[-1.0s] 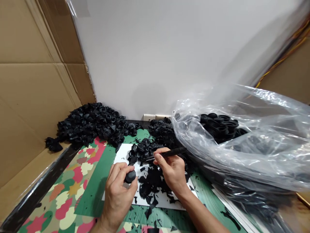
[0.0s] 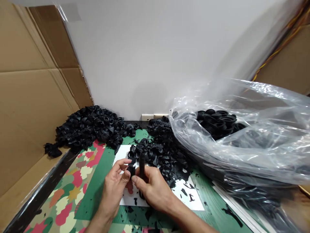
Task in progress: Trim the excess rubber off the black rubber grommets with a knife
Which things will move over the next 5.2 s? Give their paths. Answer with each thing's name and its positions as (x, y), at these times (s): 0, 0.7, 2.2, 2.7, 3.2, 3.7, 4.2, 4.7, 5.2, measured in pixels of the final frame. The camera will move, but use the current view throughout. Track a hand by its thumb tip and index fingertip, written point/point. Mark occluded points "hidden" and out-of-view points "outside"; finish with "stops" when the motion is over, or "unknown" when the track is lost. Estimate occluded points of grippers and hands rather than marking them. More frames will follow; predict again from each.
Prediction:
black-handled trimming knife: (142, 167) (146, 161) (158, 161) (153, 164) (171, 149) (156, 163) (154, 168) (172, 152) (163, 156)
left hand: (131, 170)/(129, 162) (139, 178)/(135, 165) (135, 175)/(134, 169) (137, 177)/(136, 171) (137, 178)/(136, 173) (137, 178)/(137, 172) (140, 178)/(137, 174) (138, 178)/(137, 172) (136, 177)/(131, 171)
right hand: (133, 177)/(135, 184) (135, 174)/(142, 178) (144, 165)/(142, 163) (139, 171)/(140, 171) (160, 149)/(157, 152) (144, 169)/(142, 167) (139, 174)/(137, 175) (156, 152)/(154, 154) (151, 159)/(149, 159)

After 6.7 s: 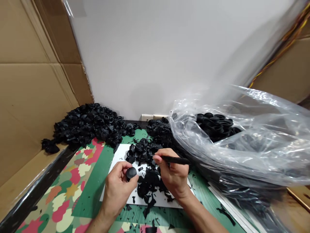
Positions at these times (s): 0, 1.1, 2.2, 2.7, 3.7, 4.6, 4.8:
black-handled trimming knife: (171, 160) (164, 158) (157, 180) (160, 164) (162, 159) (163, 170) (172, 154)
black ribbed rubber grommet: (131, 173) (128, 170) (132, 178) (131, 176) (132, 180) (131, 182) (133, 177)
left hand: (135, 175)/(133, 169) (133, 170)/(130, 166) (137, 175)/(135, 176) (136, 174)/(135, 173) (132, 178)/(137, 178) (133, 178)/(136, 180) (135, 176)/(136, 173)
right hand: (155, 156)/(154, 160) (149, 162)/(147, 163) (147, 169)/(140, 172) (144, 169)/(143, 170) (149, 162)/(149, 165) (152, 164)/(148, 168) (157, 153)/(156, 156)

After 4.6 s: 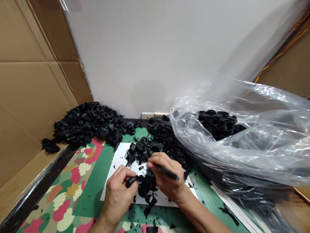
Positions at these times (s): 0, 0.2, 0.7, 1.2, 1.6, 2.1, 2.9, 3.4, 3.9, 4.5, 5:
black-handled trimming knife: (164, 170) (173, 153) (162, 154) (158, 164) (157, 167) (156, 173) (168, 151) (161, 154) (161, 155) stops
black ribbed rubber grommet: (131, 181) (133, 176) (132, 173) (133, 173) (133, 174) (134, 174) (129, 174) (128, 169) (129, 167) (126, 168) (125, 168)
left hand: (133, 178)/(136, 179) (135, 176)/(136, 173) (135, 173)/(136, 169) (141, 172)/(137, 167) (145, 172)/(138, 169) (146, 172)/(139, 170) (133, 175)/(133, 169) (133, 172)/(129, 164) (134, 171)/(129, 163) (127, 170)/(128, 165) (131, 168)/(126, 161)
right hand: (152, 164)/(147, 168) (157, 152)/(156, 155) (151, 156)/(150, 158) (142, 169)/(142, 168) (143, 173)/(141, 173) (144, 175)/(141, 176) (155, 152)/(154, 154) (152, 153)/(151, 159) (150, 156)/(148, 159) stops

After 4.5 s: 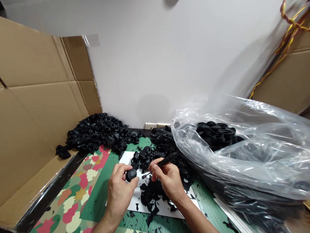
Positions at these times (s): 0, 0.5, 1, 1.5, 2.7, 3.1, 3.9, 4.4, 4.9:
black-handled trimming knife: (161, 164) (162, 163) (163, 160) (162, 160) (150, 167) (151, 164) (155, 164) (169, 154) (163, 165)
black ribbed rubber grommet: (131, 174) (131, 174) (133, 169) (137, 172) (141, 178) (141, 174) (142, 172) (139, 170) (138, 173)
left hand: (132, 176)/(133, 171) (136, 174)/(132, 168) (132, 165)/(136, 162) (137, 168)/(137, 164) (143, 180)/(139, 161) (145, 178)/(143, 171) (145, 178)/(140, 166) (143, 174)/(138, 165) (143, 176)/(138, 169)
right hand: (152, 164)/(151, 168) (152, 163)/(151, 167) (154, 159)/(152, 168) (153, 160)/(152, 170) (147, 178)/(148, 181) (147, 176)/(148, 177) (150, 169)/(150, 173) (159, 156)/(159, 157) (149, 167)/(150, 167)

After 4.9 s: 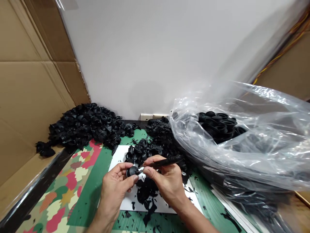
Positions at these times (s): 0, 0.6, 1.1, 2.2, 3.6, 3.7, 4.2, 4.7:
black-handled trimming knife: (161, 163) (157, 168) (171, 156) (165, 146) (195, 134) (182, 136) (163, 153) (150, 162)
black ribbed rubber grommet: hidden hidden hidden hidden (132, 157) (134, 158) (137, 159) (134, 163)
left hand: (138, 175)/(132, 167) (141, 177)/(133, 169) (137, 177)/(132, 169) (144, 172)/(141, 166) (132, 156)/(131, 155) (133, 159)/(133, 156) (138, 163)/(134, 161) (137, 165)/(129, 165)
right hand: (144, 167)/(146, 165) (139, 171)/(139, 173) (155, 157)/(155, 160) (159, 149)/(156, 154) (185, 137)/(175, 137) (167, 143)/(161, 144) (149, 152)/(147, 156) (148, 155)/(144, 160)

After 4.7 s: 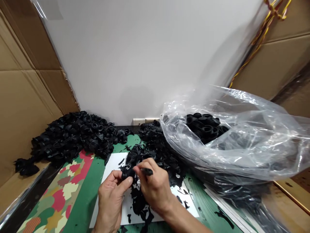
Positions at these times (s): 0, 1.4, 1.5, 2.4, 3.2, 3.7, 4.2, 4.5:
black-handled trimming knife: (145, 171) (145, 170) (147, 167) (154, 156) (136, 177) (143, 168) (137, 165) (146, 143)
black ribbed rubber grommet: (128, 173) (131, 176) (130, 176) (124, 177) (126, 179) (127, 176) (128, 181) (123, 175)
left hand: (132, 176)/(123, 176) (136, 180)/(138, 171) (136, 179)/(134, 170) (128, 181)/(122, 169) (124, 169)/(125, 182) (134, 180)/(132, 171) (136, 182)/(137, 179) (130, 185)/(126, 174)
right hand: (142, 164)/(138, 169) (137, 178)/(134, 177) (138, 176)/(135, 176) (152, 155)/(154, 162) (130, 177)/(125, 179) (133, 171)/(131, 173) (140, 166)/(135, 170) (147, 145)/(146, 150)

